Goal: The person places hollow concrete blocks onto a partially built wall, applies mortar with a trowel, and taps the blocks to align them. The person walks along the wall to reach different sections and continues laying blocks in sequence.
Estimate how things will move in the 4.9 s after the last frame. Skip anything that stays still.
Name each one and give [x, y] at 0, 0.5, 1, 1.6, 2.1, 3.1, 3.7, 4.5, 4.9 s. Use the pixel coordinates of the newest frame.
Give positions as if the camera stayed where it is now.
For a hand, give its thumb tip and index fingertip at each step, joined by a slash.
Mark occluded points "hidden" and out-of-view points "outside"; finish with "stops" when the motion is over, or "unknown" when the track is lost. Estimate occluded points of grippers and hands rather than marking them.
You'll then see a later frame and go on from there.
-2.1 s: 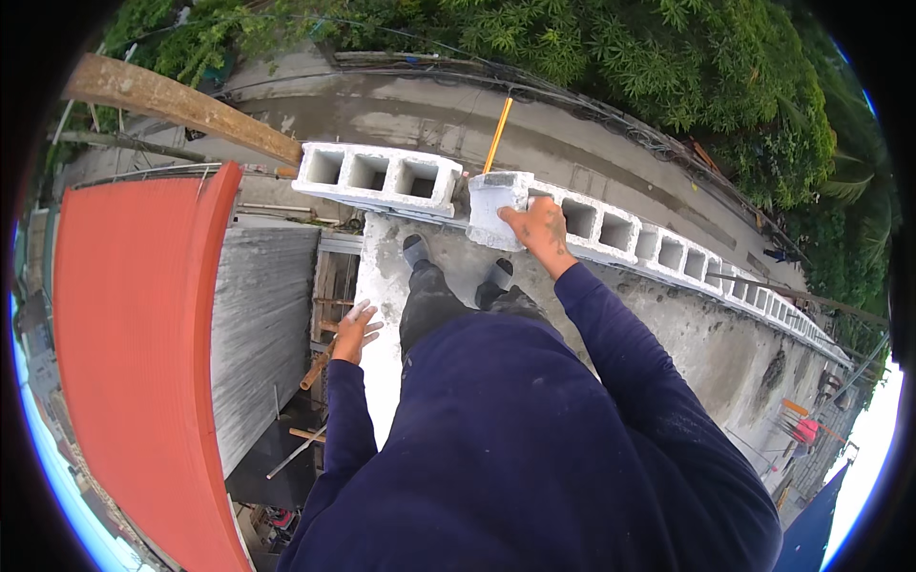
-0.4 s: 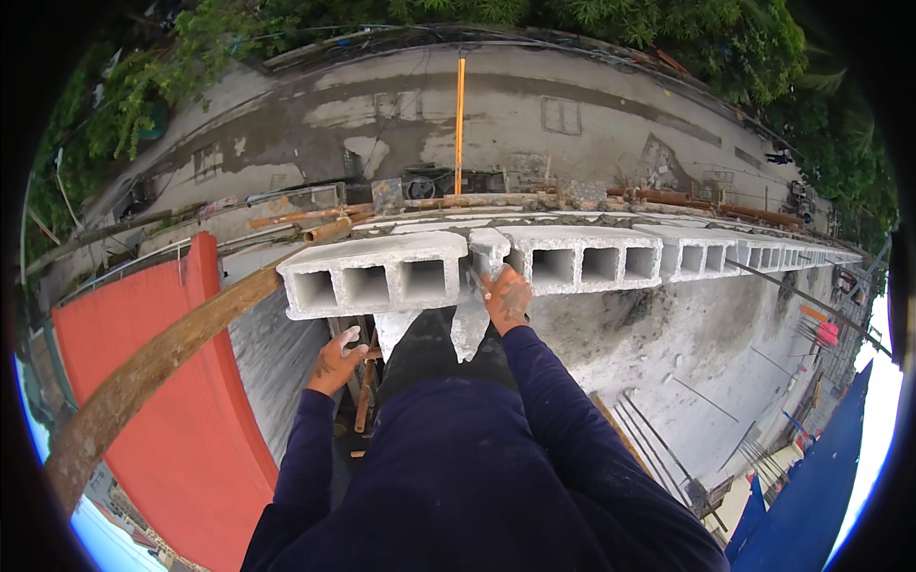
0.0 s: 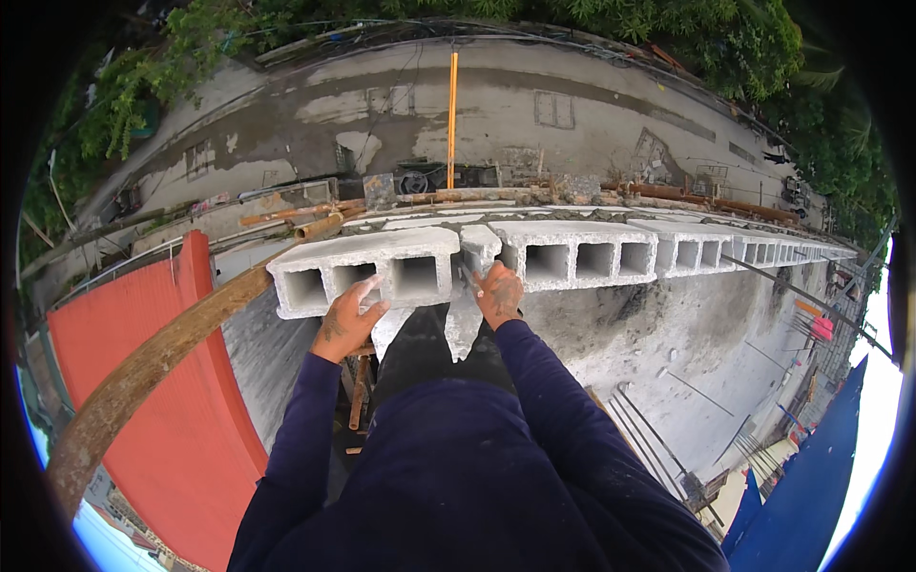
small concrete chip: hidden hidden hidden hidden hidden [495, 248] [490, 245] [493, 243] [552, 279]
left hand: [384, 305]/[376, 276] [442, 248]/[430, 220] [485, 258]/[464, 230] [482, 255]/[460, 230] [481, 252]/[459, 225] [476, 246]/[458, 213] [475, 242]/[458, 219] stops
right hand: [473, 276]/[490, 278] [473, 265]/[490, 263] [470, 262]/[487, 263] [463, 262]/[482, 261] [464, 261]/[480, 258] [478, 258]/[487, 244] [477, 264]/[487, 242] [480, 260]/[494, 239] [542, 280]/[546, 269]

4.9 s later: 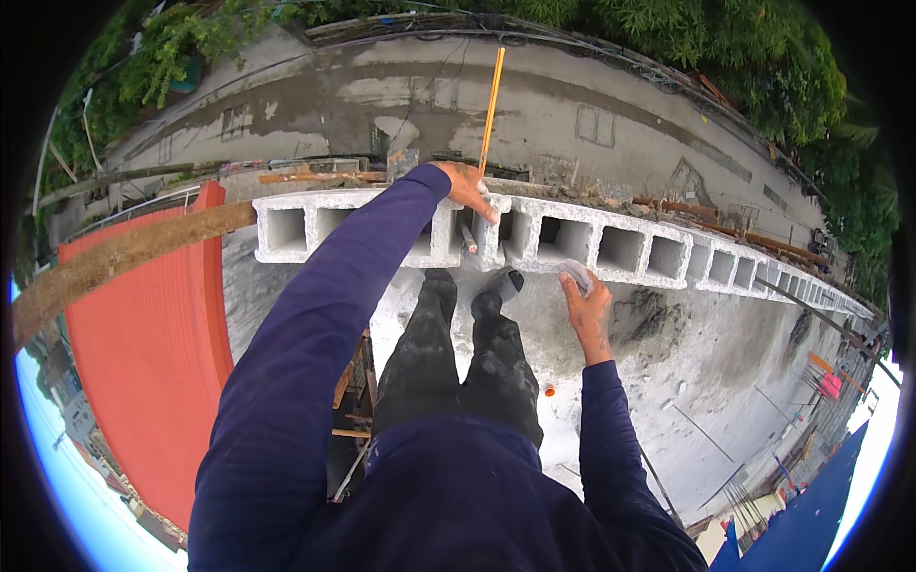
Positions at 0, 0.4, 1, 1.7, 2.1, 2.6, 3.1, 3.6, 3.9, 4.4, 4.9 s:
small concrete chip: [575, 275] [577, 268] [587, 367] [562, 358] [537, 257] [512, 225] [509, 225] [509, 225] [510, 224] [514, 218] hidden
left hand: [491, 222]/[479, 196] [492, 224]/[475, 197] [361, 174]/[356, 161] [478, 278]/[473, 254] [462, 263]/[450, 246] [479, 209]/[470, 171] [483, 213]/[483, 195] [483, 213]/[482, 196] [485, 213]/[484, 196] [482, 182]/[478, 153] [369, 295]/[367, 259]
right hand: [564, 273]/[569, 263] [568, 267]/[571, 259] [574, 361]/[576, 363] [552, 354]/[554, 350] [526, 254]/[531, 250] [502, 211]/[511, 221] [498, 213]/[513, 217] [498, 214]/[512, 219] [498, 212]/[513, 218] [504, 211]/[517, 218] [547, 416]/[534, 425]

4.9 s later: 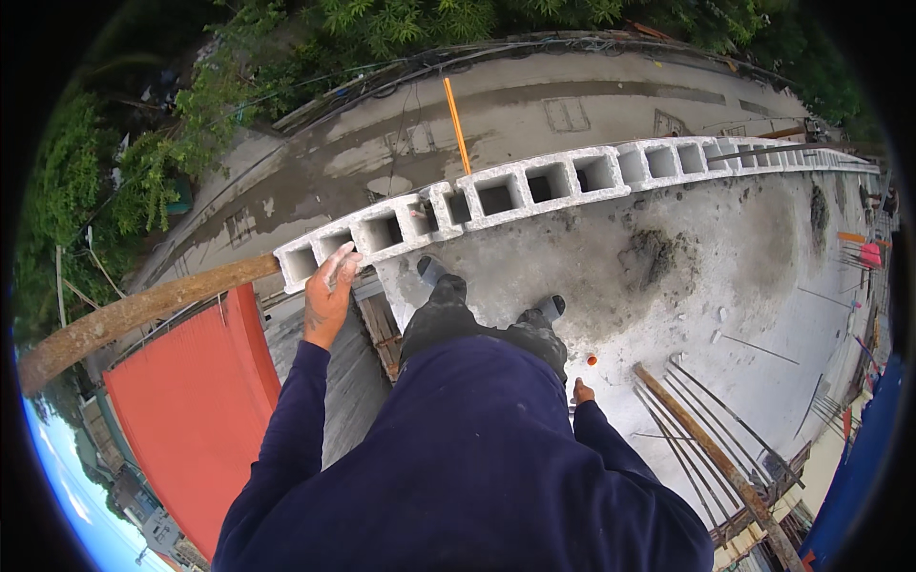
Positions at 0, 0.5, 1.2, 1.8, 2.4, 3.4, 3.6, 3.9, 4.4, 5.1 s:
left hand: [353, 263]/[349, 246] [472, 313]/[459, 302] [638, 222]/[628, 217] [735, 217]/[726, 213] [777, 220]/[772, 214] [833, 249]/[830, 243] [853, 269]/[851, 264] [856, 294]/[854, 289] [844, 302]/[841, 301] [860, 294]/[858, 291]
right hand: [579, 369]/[573, 384] [595, 364]/[590, 353] [684, 338]/[681, 334] [746, 335]/[733, 336] [799, 309]/[793, 312] [831, 349]/[826, 346] [819, 366]/[816, 364] [818, 369]/[814, 372] [849, 349]/[847, 348] [843, 350]/[841, 352]

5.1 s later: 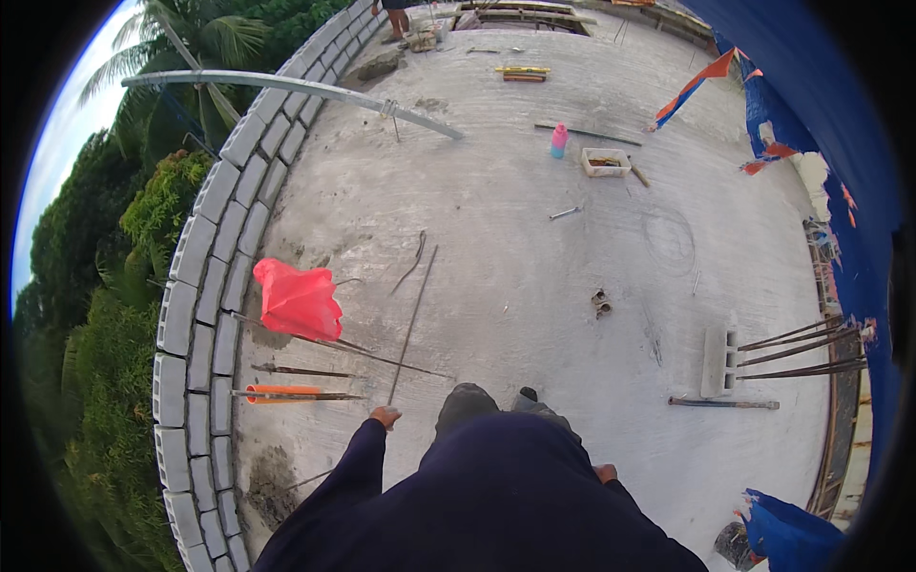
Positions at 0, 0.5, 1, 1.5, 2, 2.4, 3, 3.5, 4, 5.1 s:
masonry trowel: hidden hidden hidden [439, 48] [439, 48] [439, 48] [439, 48] [444, 55] [447, 41] [538, 44]
left hand: [400, 412]/[395, 411] [420, 300]/[415, 308] [431, 145]/[427, 151] [444, 110]/[441, 119] [424, 39]/[421, 43] [451, 67]/[449, 73] [431, 30]/[428, 33] [433, 57]/[432, 58] [453, 35]/[452, 38] [535, 32]/[540, 35]
right hand: [584, 472]/[588, 475] [606, 209]/[609, 208] [586, 157]/[588, 163] [550, 54]/[552, 58] [533, 60]/[535, 65] outside [445, 13]/[449, 18] [432, 23]/[431, 26] [420, 25]/[421, 27] [419, 14]/[418, 17]

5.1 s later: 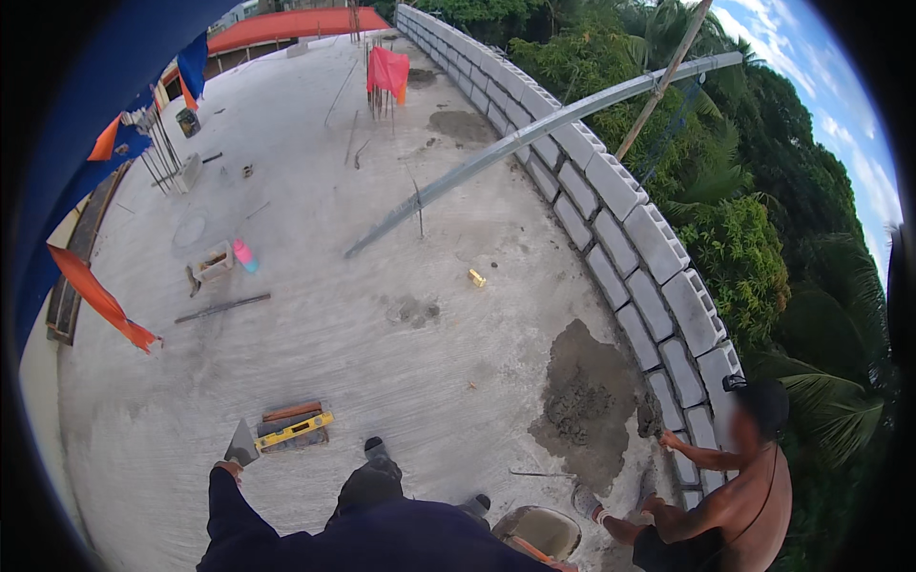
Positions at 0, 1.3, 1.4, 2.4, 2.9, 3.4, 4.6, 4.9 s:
bucket with orange handle: [537, 535] [405, 275] [401, 265] [373, 167] [422, 140] [464, 149] [473, 147] [473, 147]
masonry trowel: [240, 448] [195, 258] [198, 247] [345, 115] [419, 85] [432, 68] [491, 94] [511, 130]
left hand: [240, 469]/[235, 471] [192, 262]/[191, 266] [195, 250]/[193, 255] [333, 106]/[328, 109] [401, 76]/[400, 78] [422, 57]/[418, 58] [475, 78]/[480, 82] [469, 82]/[473, 86]
right hand: [580, 540]/[577, 535] [428, 264]/[427, 270] [423, 251]/[421, 259] [367, 155]/[361, 153] [432, 127]/[427, 127] [468, 137]/[465, 139] [484, 82]/[481, 84] [506, 120]/[503, 121]

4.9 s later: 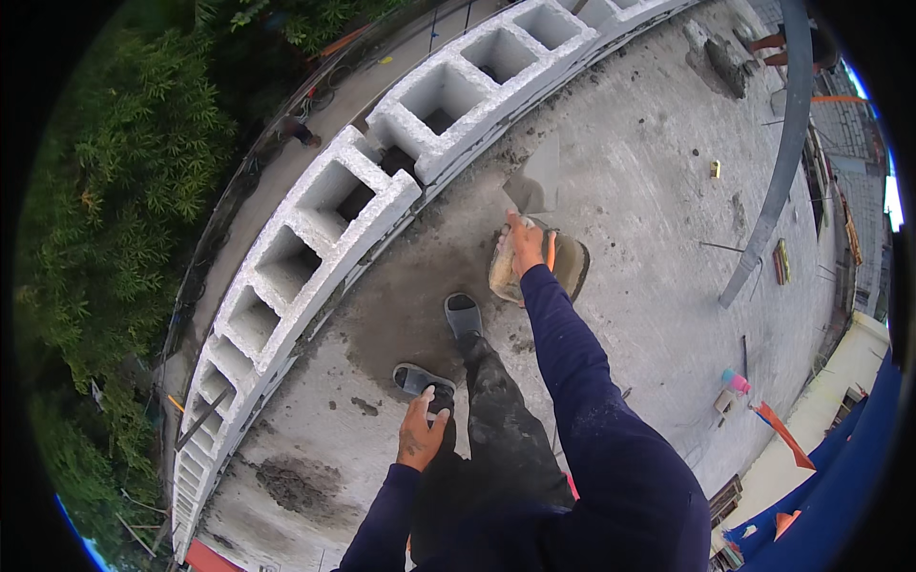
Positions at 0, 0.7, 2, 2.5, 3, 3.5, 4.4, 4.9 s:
masonry trowel: [532, 186] [404, 246] [236, 472] [217, 385] [284, 437] [311, 369] [238, 441] [242, 454]
left hand: [443, 417]/[428, 393] [366, 500]/[357, 490] [377, 497]/[369, 491] [389, 504]/[381, 499] [409, 497]/[409, 492] [400, 493]/[397, 487] [365, 494]/[367, 487] [368, 522]/[368, 517]
right hand: [507, 212]/[507, 223] [384, 267]/[395, 274] [273, 508]/[283, 507] [248, 415]/[252, 409] [296, 429]/[297, 414] [324, 374]/[327, 352] [261, 464]/[255, 445] [255, 454]/[255, 435]

